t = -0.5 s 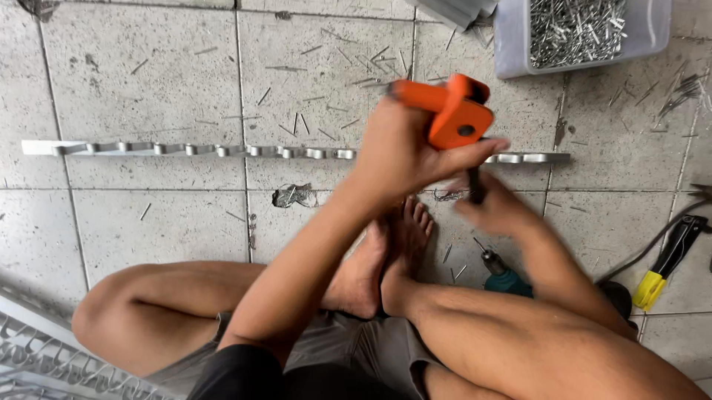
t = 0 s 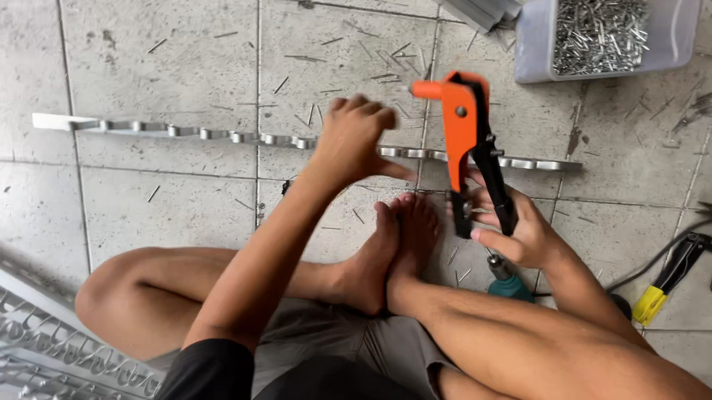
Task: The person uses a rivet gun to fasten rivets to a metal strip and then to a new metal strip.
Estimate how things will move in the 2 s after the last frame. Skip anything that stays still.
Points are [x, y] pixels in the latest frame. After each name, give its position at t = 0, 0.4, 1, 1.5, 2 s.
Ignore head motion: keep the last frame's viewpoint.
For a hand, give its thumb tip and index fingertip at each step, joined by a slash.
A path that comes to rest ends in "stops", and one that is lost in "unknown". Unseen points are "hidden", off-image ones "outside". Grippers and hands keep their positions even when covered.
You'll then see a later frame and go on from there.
orange and black rivet gun: [472, 153] [454, 196] [452, 195] [452, 193] [465, 213]
long metal strip with hooks: [309, 144] [318, 146] [314, 145] [327, 151] [327, 151]
left hand: [417, 179]/[396, 132] [394, 160]/[384, 155] [398, 162]/[393, 154] [447, 178]/[428, 188] [436, 148]/[454, 170]
right hand: [460, 242]/[461, 192] [465, 252]/[473, 235] [463, 241]/[463, 213] [465, 227]/[484, 234] [472, 264]/[482, 250]

